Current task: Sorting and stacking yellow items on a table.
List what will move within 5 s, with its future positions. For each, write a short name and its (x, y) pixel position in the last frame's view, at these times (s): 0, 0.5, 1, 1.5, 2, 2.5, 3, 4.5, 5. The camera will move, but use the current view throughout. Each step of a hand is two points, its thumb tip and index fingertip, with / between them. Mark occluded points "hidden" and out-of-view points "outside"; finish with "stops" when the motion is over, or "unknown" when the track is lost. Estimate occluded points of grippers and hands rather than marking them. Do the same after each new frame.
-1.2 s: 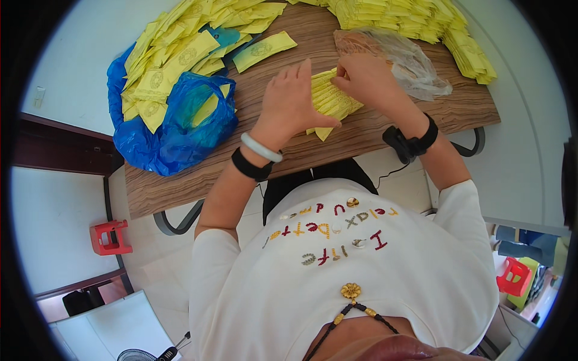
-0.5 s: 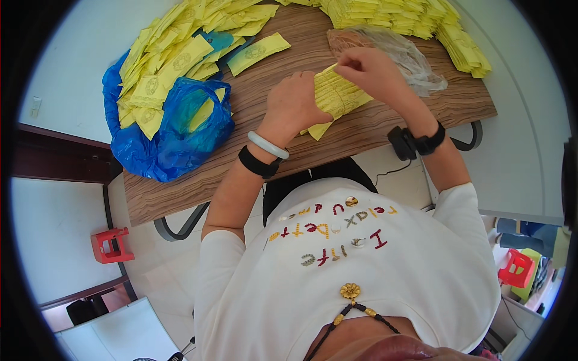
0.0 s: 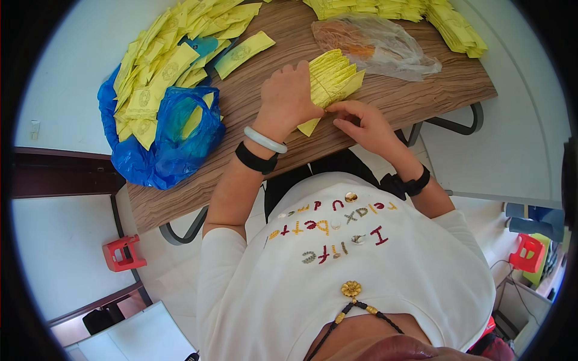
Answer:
rubber-banded bundle of yellow packets: (325, 86) (284, 73) (284, 90) (276, 86) (296, 79) (296, 84) (306, 84) (290, 85) (294, 95)
left hand: (319, 109)/(302, 75) (271, 83)/(281, 72) (265, 97)/(287, 86) (271, 94)/(284, 83) (313, 111)/(258, 60) (317, 122)/(282, 72) (319, 119)/(286, 78) (299, 103)/(287, 80) (297, 121)/(276, 65)
right hand: (340, 119)/(336, 111) (340, 72)/(335, 54) (306, 82)/(301, 70) (304, 71)/(299, 60) (331, 50)/(308, 41) (327, 55)/(309, 39) (342, 54)/(314, 42) (316, 87)/(309, 82) (339, 64)/(330, 51)

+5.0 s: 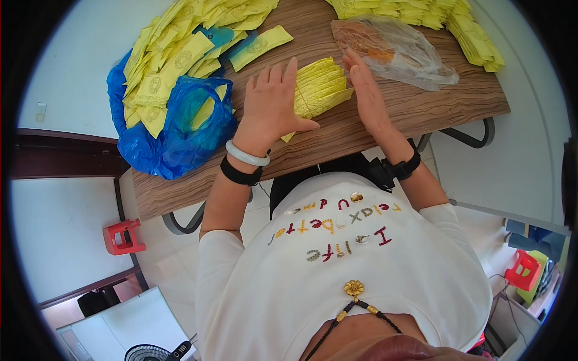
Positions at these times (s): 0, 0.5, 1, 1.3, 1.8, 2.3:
rubber-banded bundle of yellow packets: (309, 93) (301, 97) (302, 95) (308, 101) (324, 99) (431, 75)
left hand: (310, 120)/(293, 62) (293, 128)/(258, 67) (311, 134)/(254, 88) (289, 135)/(256, 87) (297, 114)/(277, 75) (368, 93)/(358, 51)
right hand: (357, 67)/(349, 52) (370, 56)/(352, 51) (347, 60)/(323, 60) (339, 108)/(333, 61) (345, 107)/(338, 74) (459, 94)/(441, 79)

